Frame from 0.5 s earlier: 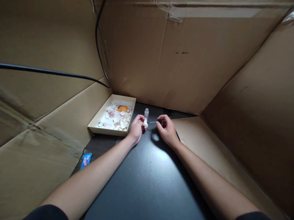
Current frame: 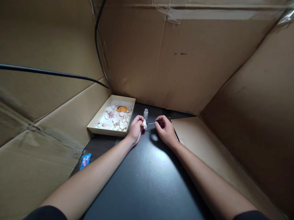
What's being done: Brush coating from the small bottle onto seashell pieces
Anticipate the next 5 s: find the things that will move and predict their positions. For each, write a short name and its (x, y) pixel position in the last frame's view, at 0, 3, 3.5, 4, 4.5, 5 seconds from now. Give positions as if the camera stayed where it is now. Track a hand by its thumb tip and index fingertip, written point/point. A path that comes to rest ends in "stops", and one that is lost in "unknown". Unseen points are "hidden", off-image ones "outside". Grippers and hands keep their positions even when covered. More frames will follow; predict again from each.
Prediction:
right hand: (156, 122)/(156, 121) (159, 120)/(159, 120) (159, 121)/(159, 120) (159, 120)/(159, 119) (161, 118)/(159, 118) (157, 121)/(155, 119)

